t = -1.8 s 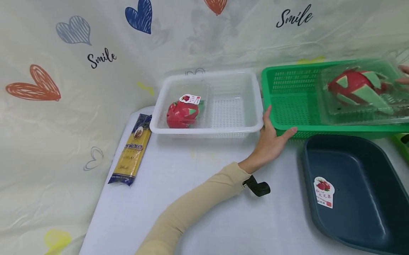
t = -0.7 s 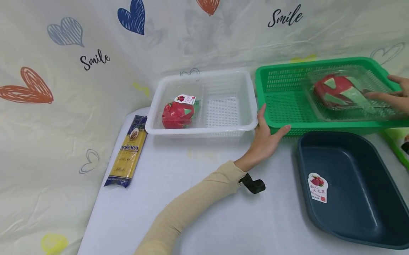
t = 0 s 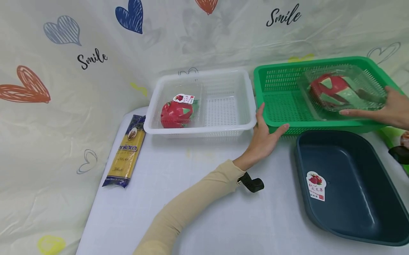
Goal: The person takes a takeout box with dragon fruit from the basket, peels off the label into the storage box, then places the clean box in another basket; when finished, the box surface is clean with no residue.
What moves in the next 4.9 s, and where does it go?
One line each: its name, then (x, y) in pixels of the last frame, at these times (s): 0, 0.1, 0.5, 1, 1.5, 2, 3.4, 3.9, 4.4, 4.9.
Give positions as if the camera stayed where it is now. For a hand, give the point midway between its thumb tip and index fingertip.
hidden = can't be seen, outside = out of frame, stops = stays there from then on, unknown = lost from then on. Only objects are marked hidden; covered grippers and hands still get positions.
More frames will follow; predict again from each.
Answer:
white dragon fruit sticker label: (184, 98) (184, 98) (184, 98) (184, 98) (184, 98) (184, 98) (184, 98) (180, 94) stops
right hand: (376, 96) (375, 97) (382, 95) (377, 90) (325, 100) (254, 106) (205, 106) (204, 97) (202, 93) (199, 92)

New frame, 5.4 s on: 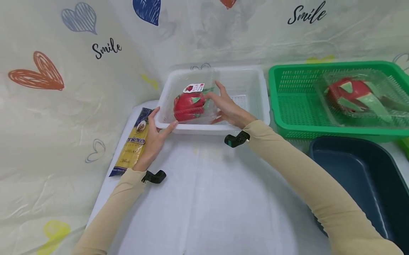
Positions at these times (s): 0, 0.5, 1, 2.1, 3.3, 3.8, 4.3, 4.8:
clear takeout box with dragon fruit: (193, 100) (211, 86) (231, 123) (250, 205) (248, 196) (250, 185) (245, 185) (250, 199)
white dragon fruit sticker label: (194, 88) (213, 71) (231, 109) (245, 185) (248, 181) (256, 169) (252, 170) (251, 198)
left hand: (172, 115) (172, 116) (172, 117) (172, 117) (191, 149) (221, 180) (219, 182) (212, 178)
right hand: (216, 87) (240, 75) (264, 109) (278, 183) (280, 183) (287, 180) (290, 178) (308, 162)

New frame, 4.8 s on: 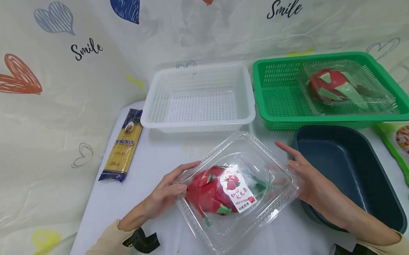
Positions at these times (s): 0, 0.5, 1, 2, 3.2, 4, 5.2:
clear takeout box with dragon fruit: (236, 191) (238, 192) (235, 171) (233, 161) stops
white dragon fruit sticker label: (237, 190) (236, 190) (231, 167) (230, 158) stops
left hand: (199, 174) (201, 157) (198, 143) (208, 154) (207, 150) (219, 152) (221, 156)
right hand: (291, 152) (281, 164) (282, 155) (275, 148) (279, 141) (245, 147) (228, 149)

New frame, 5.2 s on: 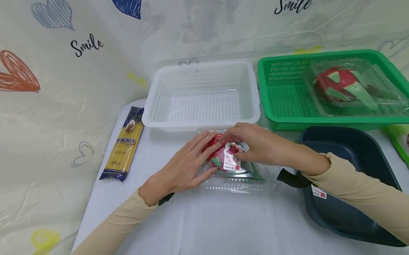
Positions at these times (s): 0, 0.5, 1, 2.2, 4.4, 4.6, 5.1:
white dragon fruit sticker label: (232, 157) (232, 157) (233, 163) (349, 160) (355, 179) stops
right hand: (232, 150) (232, 148) (238, 160) (356, 153) (339, 152) (329, 151) (294, 151)

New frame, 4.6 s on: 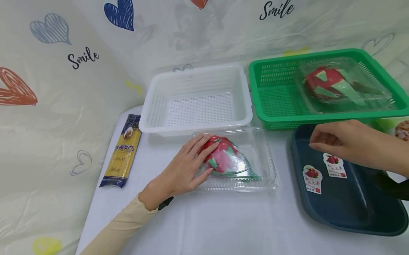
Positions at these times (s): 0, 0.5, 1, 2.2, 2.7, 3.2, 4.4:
clear takeout box with dragon fruit: (232, 159) (232, 159) (231, 162) (228, 165) (226, 168) (227, 179) (222, 179)
right hand: (318, 147) (285, 149) (273, 141) (269, 146) (269, 152) (274, 175) (257, 161)

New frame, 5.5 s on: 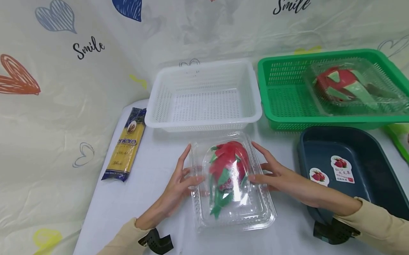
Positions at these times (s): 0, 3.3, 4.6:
clear takeout box with dragon fruit: (231, 179) (309, 75) (302, 77)
left hand: (200, 161) (282, 106) (282, 107)
right hand: (258, 159) (345, 50) (339, 58)

